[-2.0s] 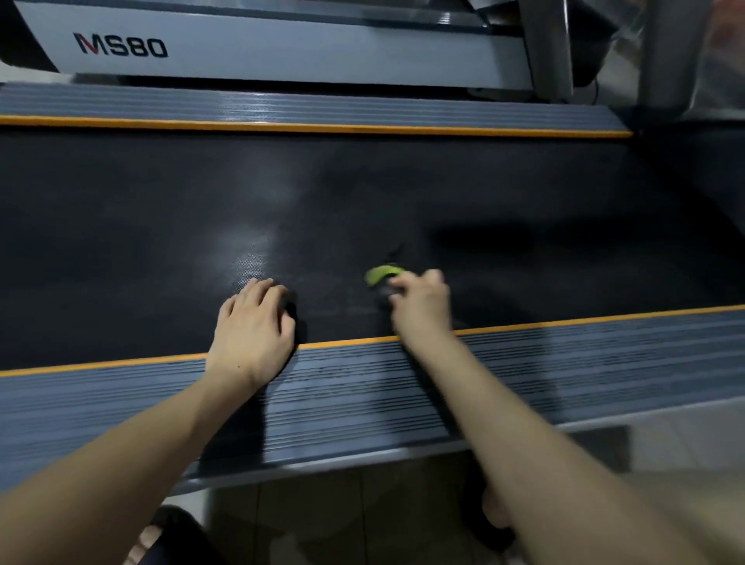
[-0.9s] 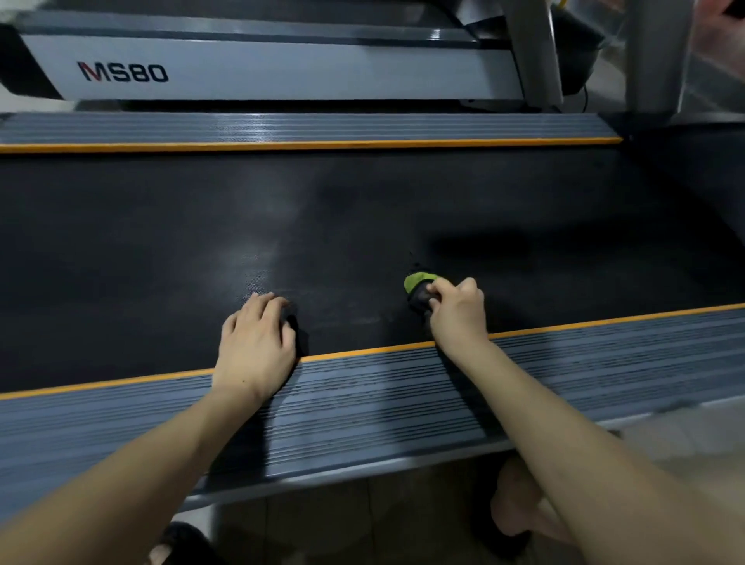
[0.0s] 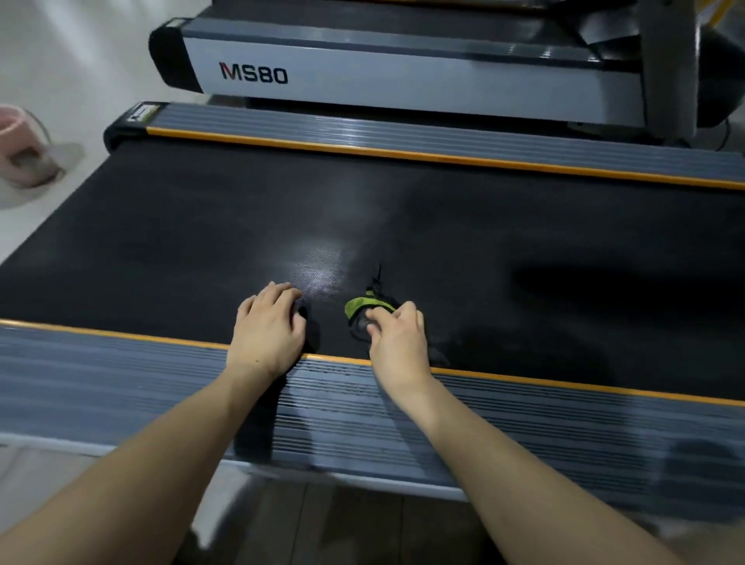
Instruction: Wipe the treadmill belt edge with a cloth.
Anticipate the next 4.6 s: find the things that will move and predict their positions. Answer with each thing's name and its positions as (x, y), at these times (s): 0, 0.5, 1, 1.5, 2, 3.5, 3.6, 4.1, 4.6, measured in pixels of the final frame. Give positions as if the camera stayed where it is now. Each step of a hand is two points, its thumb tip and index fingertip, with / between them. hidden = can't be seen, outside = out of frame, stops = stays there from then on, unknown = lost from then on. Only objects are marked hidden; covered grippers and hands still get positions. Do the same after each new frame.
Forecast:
green and grey cloth: (371, 317) (358, 315) (302, 319) (300, 308) (335, 232) (264, 158) (278, 160) (298, 158) (383, 164)
left hand: (294, 313)/(298, 297) (284, 314)/(289, 298) (244, 314)/(252, 299) (242, 292)/(251, 276) (272, 233)/(279, 221) (242, 194)/(249, 189) stops
right hand: (375, 321)/(370, 315) (366, 321)/(361, 311) (312, 324)/(306, 308) (301, 317)/(304, 302) (340, 232)/(343, 224) (270, 165)/(266, 165) (282, 167)/(282, 163) (300, 163)/(298, 162) (381, 169)/(382, 166)

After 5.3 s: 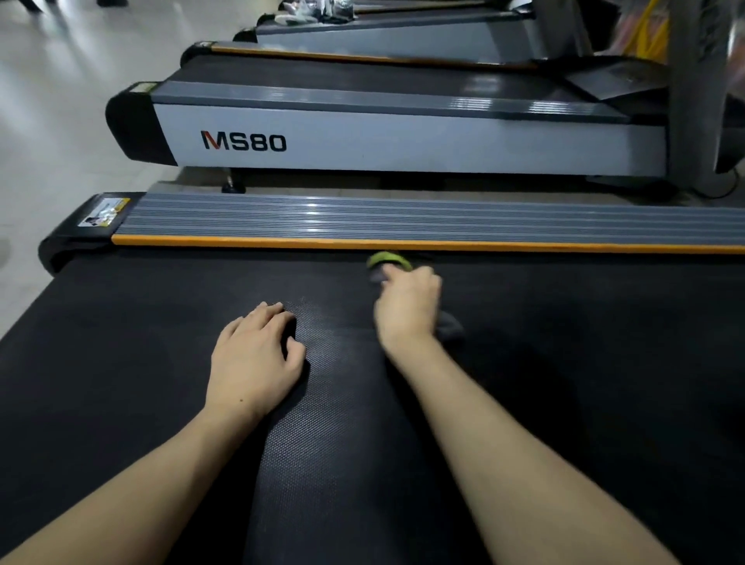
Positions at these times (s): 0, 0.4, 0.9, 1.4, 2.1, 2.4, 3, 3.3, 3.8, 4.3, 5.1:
green and grey cloth: (391, 274) (510, 281) (440, 297) (318, 320) (353, 340) (416, 337) (316, 318) (308, 281) (310, 348) (327, 450) (414, 331)
left hand: (289, 341)/(289, 326) (293, 342)/(289, 326) (288, 340)/(289, 335) (270, 373)/(273, 354) (261, 404)/(265, 384) (261, 401)/(264, 384) (263, 398)/(263, 377) (265, 399)/(263, 375) (262, 399)/(262, 373) (255, 399)/(264, 377) (296, 438)/(307, 401)
right hand: (392, 284)/(385, 277) (511, 290)/(510, 275) (448, 309)/(440, 292) (327, 337)/(319, 321) (367, 357)/(359, 334) (418, 352)/(421, 321) (322, 318)/(321, 299) (309, 282)/(309, 266) (316, 345)/(314, 327) (345, 457)/(334, 430) (422, 335)/(417, 316)

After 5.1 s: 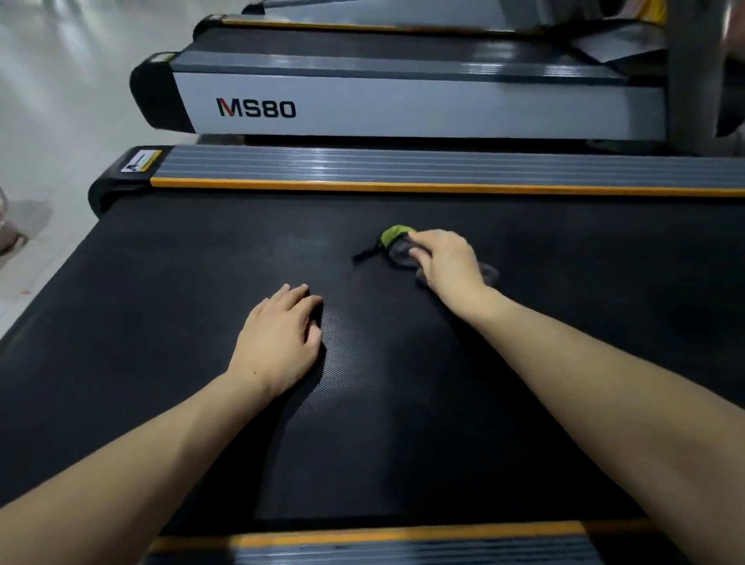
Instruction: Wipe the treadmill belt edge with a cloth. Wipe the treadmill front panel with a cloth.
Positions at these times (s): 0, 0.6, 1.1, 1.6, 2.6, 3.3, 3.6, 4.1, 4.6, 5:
green and grey cloth: (405, 248) (468, 241) (483, 249) (411, 314) (311, 350) (293, 280) (283, 303) (294, 304) (357, 279) (378, 377)
left hand: (308, 321)/(317, 299) (379, 308)/(383, 291) (376, 311)/(382, 296) (326, 328)/(332, 306) (249, 317)/(260, 304) (235, 308)/(245, 297) (224, 317)/(233, 307) (216, 377)/(226, 360) (284, 369)/(288, 354) (331, 346)/(330, 334)
right hand: (412, 251)/(409, 237) (475, 242)/(474, 232) (491, 252)/(491, 239) (424, 313)/(420, 295) (326, 356)/(319, 336) (298, 274)/(296, 261) (292, 302)/(288, 286) (300, 307)/(299, 290) (364, 282)/(365, 267) (395, 371)/(383, 352)

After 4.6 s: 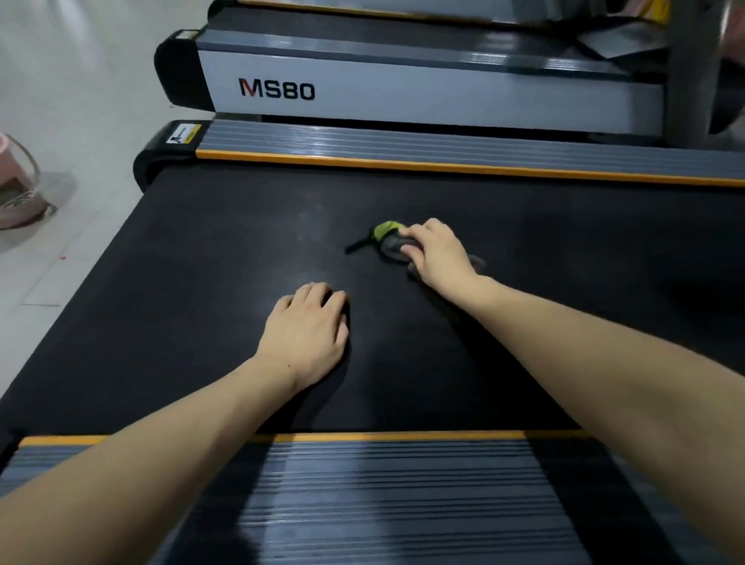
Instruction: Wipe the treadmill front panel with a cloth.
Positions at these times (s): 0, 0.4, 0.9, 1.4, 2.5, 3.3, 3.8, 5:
green and grey cloth: (396, 243) (420, 324) (475, 355) (480, 371) (456, 343) (416, 337) (389, 333) (306, 193)
left hand: (340, 315)/(339, 305) (380, 297)/(375, 289) (414, 303)/(407, 295) (424, 323)/(417, 315) (258, 392)/(264, 370) (249, 389)/(250, 371) (249, 383)/(251, 359) (236, 241)/(235, 225)
right hand: (403, 246)/(403, 233) (436, 318)/(424, 304) (495, 357)/(483, 344) (497, 372)/(490, 356) (471, 353)/(475, 336) (422, 353)/(432, 338) (403, 333)/(406, 327) (312, 196)/(310, 187)

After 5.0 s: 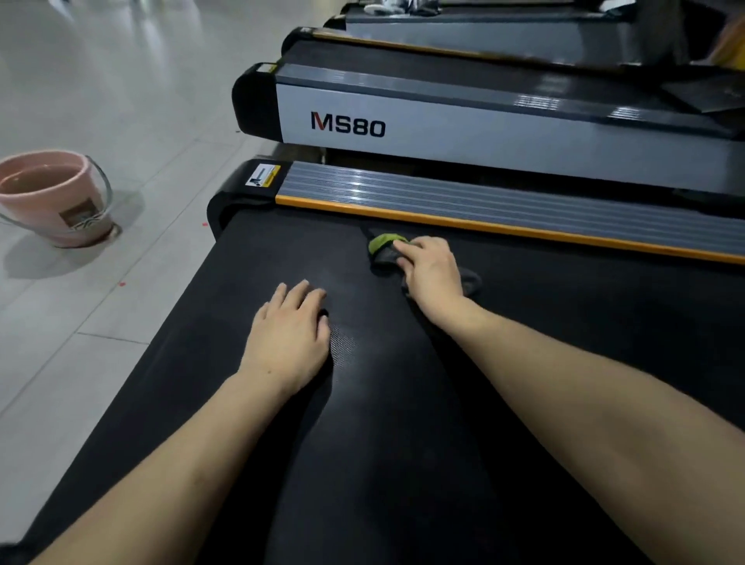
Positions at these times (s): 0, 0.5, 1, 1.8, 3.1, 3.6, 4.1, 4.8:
green and grey cloth: (392, 255) (373, 294) (333, 299) (308, 222) (219, 265) (265, 297) (325, 289) (341, 331)
left hand: (322, 315)/(320, 292) (317, 307)/(319, 290) (269, 301)/(270, 282) (228, 320)/(232, 298) (212, 313)/(219, 290) (226, 318)/(223, 296) (269, 333)/(269, 310) (277, 350)/(276, 323)
right hand: (400, 260)/(397, 249) (383, 295)/(379, 282) (343, 306)/(339, 294) (314, 222)/(317, 216) (225, 273)/(219, 258) (278, 303)/(272, 286) (337, 294)/(334, 278) (354, 337)/(348, 320)

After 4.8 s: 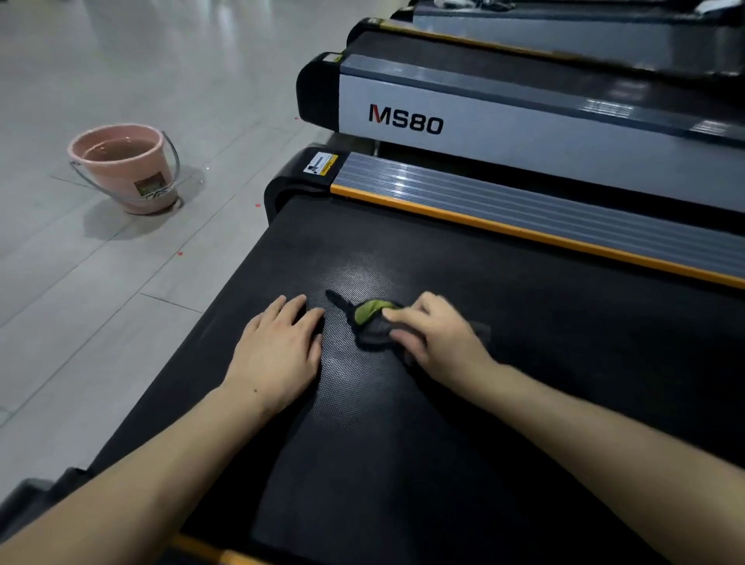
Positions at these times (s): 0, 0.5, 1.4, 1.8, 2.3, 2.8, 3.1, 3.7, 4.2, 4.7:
green and grey cloth: (382, 324) (355, 357) (307, 292) (319, 229) (296, 216) (287, 218) (227, 345) (318, 399) (332, 469) (315, 521)
left hand: (320, 334)/(320, 307) (285, 341)/(287, 312) (231, 339)/(232, 311) (227, 331)/(226, 303) (214, 328)/(212, 303) (209, 339)/(213, 314) (180, 328)/(195, 316) (252, 370)/(255, 341) (275, 406)/(278, 370) (236, 480)/(251, 441)
right hand: (394, 331)/(389, 314) (368, 368)/(361, 348) (314, 296)/(312, 281) (323, 232)/(327, 221) (299, 219)/(302, 208) (292, 218)/(294, 207) (241, 354)/(234, 335) (341, 403)/(331, 384) (355, 489)/(342, 462) (342, 531)/(330, 503)

